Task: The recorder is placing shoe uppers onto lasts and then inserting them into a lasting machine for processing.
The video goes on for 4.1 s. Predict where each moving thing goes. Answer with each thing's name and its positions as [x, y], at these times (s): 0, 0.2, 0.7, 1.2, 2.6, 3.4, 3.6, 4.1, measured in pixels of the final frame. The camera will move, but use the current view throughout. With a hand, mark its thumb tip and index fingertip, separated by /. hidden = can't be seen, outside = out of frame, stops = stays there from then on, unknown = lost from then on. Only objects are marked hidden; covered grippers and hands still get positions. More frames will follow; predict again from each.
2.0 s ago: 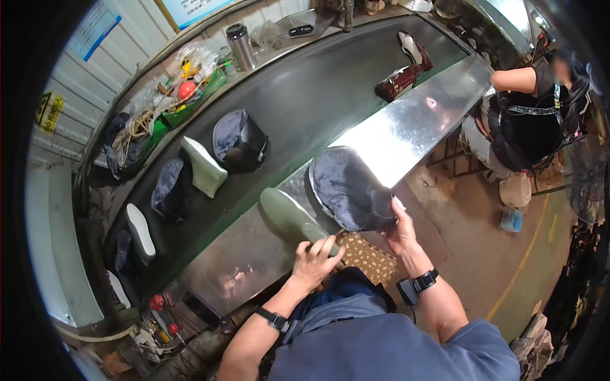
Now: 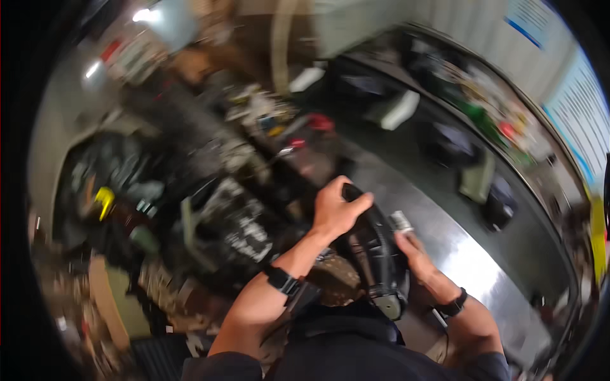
green shoe last: [385, 300] [274, 309] [161, 300] [145, 265] [158, 256] stops
black fleece-lined shoe upper: [374, 250] [260, 257] [151, 261] [147, 239] [156, 233] stops
maroon shoe on a last: hidden [122, 233] [116, 231] hidden hidden [222, 289] [219, 293] [149, 319]
left hand: [361, 195]/[349, 194] [235, 198]/[233, 194] [151, 235]/[132, 233] [145, 249]/[152, 238] [155, 244]/[164, 237] [225, 282]/[219, 285] [229, 287]/[222, 286] [124, 323]/[128, 313]
right hand: [392, 231]/[384, 234] [287, 232]/[289, 215] [168, 242]/[174, 240] [162, 223]/[168, 213] [163, 218]/[164, 217] [244, 210]/[259, 201] [242, 206]/[257, 195] [173, 300]/[152, 267]

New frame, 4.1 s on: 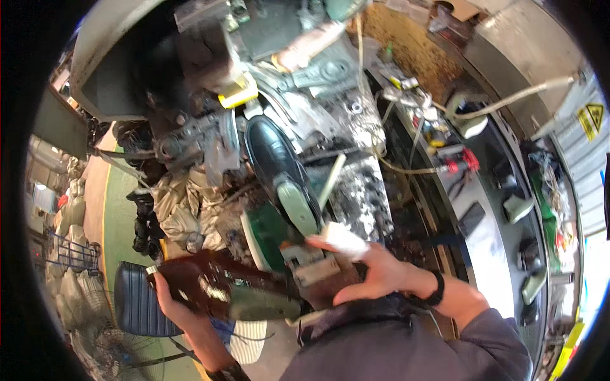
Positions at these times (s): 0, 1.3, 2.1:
maroon shoe on a last: [224, 288] [513, 371] [513, 371]
black fleece-lined shoe upper: [530, 311] [530, 311] [549, 288]
left hand: [158, 270]/[170, 256] [467, 260]/[463, 259] [471, 252]/[466, 249]
right hand: [340, 292]/[325, 233] [512, 347]/[507, 353] [518, 287]/[524, 289]

